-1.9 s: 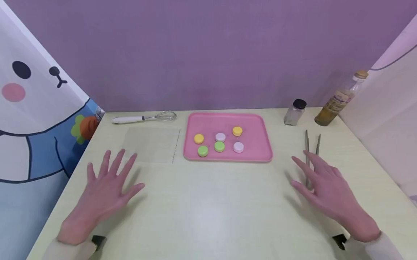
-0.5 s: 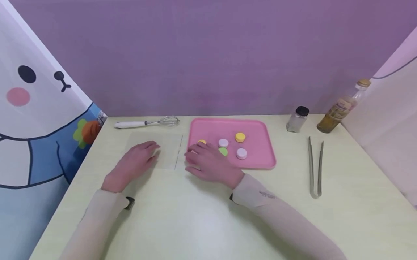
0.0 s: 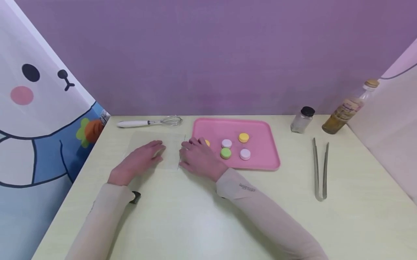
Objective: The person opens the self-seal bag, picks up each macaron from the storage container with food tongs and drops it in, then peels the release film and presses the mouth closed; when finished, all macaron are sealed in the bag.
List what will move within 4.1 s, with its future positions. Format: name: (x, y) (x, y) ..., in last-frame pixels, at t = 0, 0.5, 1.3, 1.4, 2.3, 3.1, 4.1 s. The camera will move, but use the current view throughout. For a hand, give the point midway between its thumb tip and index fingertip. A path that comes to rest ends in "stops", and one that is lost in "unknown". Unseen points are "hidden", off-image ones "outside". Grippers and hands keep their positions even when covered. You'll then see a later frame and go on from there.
left hand: (161, 152) (162, 155) (160, 157) (160, 157) (155, 147) stops
right hand: (181, 161) (179, 162) (179, 163) (179, 162) (180, 163) (181, 159) (207, 157)

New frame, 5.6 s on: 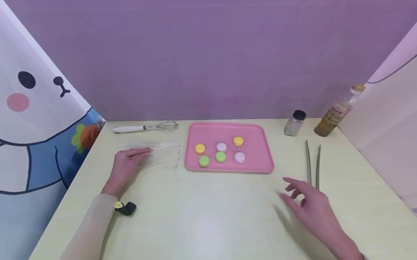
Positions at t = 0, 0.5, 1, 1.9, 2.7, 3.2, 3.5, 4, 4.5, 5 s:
metal food tongs: (313, 171) (313, 171) (313, 171) (312, 171) (315, 166) (317, 167) (318, 168) (304, 172) (285, 178) (274, 175)
right hand: (281, 188) (314, 195) (324, 191) (313, 176) (324, 177) (325, 181) (326, 183) (311, 183) (294, 187) (282, 184)

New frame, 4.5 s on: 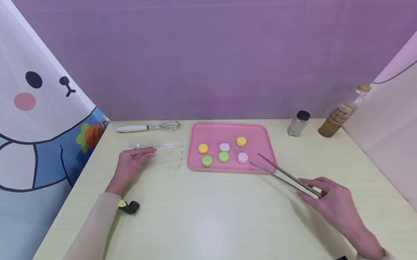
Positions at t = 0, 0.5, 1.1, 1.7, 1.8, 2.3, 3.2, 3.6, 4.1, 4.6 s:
metal food tongs: (289, 178) (277, 176) (272, 174) (269, 173) (263, 171) (232, 164) (193, 161) (184, 162) (177, 162) (173, 163)
lavender macaron: (242, 157) (242, 157) (243, 157) (237, 155) (231, 155) (202, 153) (167, 157) (159, 159) (153, 161) (149, 162)
right hand: (298, 188) (286, 184) (281, 183) (276, 181) (271, 180) (243, 172) (204, 168) (194, 168) (187, 168) (182, 167)

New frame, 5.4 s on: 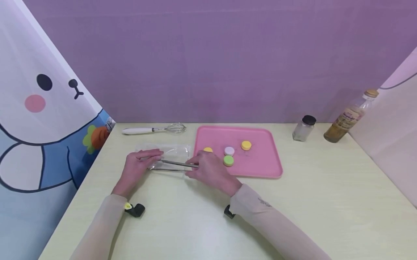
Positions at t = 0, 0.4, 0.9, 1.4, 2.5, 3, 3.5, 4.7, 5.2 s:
metal food tongs: (175, 166) (182, 166) (202, 168) (219, 170) (239, 174) (241, 175) (236, 172) (194, 164) (188, 163)
green macaron: (212, 165) (212, 165) (212, 165) (212, 165) (212, 165) (212, 164) (206, 161) (171, 158) (165, 156)
right hand: (184, 171) (193, 171) (212, 175) (230, 177) (249, 181) (249, 182) (244, 180) (204, 172) (195, 169)

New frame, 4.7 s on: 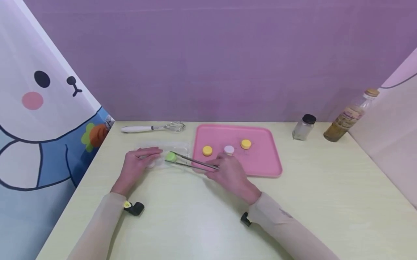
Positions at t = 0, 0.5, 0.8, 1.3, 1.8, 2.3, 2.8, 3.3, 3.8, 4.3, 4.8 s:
metal food tongs: (194, 162) (188, 161) (185, 161) (182, 158) (180, 157) (183, 158) (198, 162) (215, 166) (234, 173) (255, 178) (262, 177)
green macaron: (171, 157) (165, 155) (164, 154) (162, 153) stops
right hand: (204, 171) (195, 168) (193, 166) (190, 164) (187, 162) (191, 163) (209, 169) (227, 174) (243, 181) (262, 186) (270, 186)

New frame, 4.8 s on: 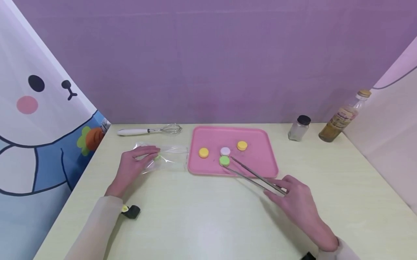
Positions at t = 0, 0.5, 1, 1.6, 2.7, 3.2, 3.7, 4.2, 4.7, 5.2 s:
metal food tongs: (257, 178) (252, 177) (252, 177) (239, 175) (197, 165) (187, 166) (186, 165) (186, 166) (196, 165) (213, 168)
green macaron: (224, 161) (225, 161) (225, 161) (210, 159) (172, 157) (163, 159) (161, 160) stops
right hand: (265, 187) (260, 185) (261, 185) (249, 183) (206, 173) (197, 173) (195, 172) (196, 172) (205, 172) (223, 175)

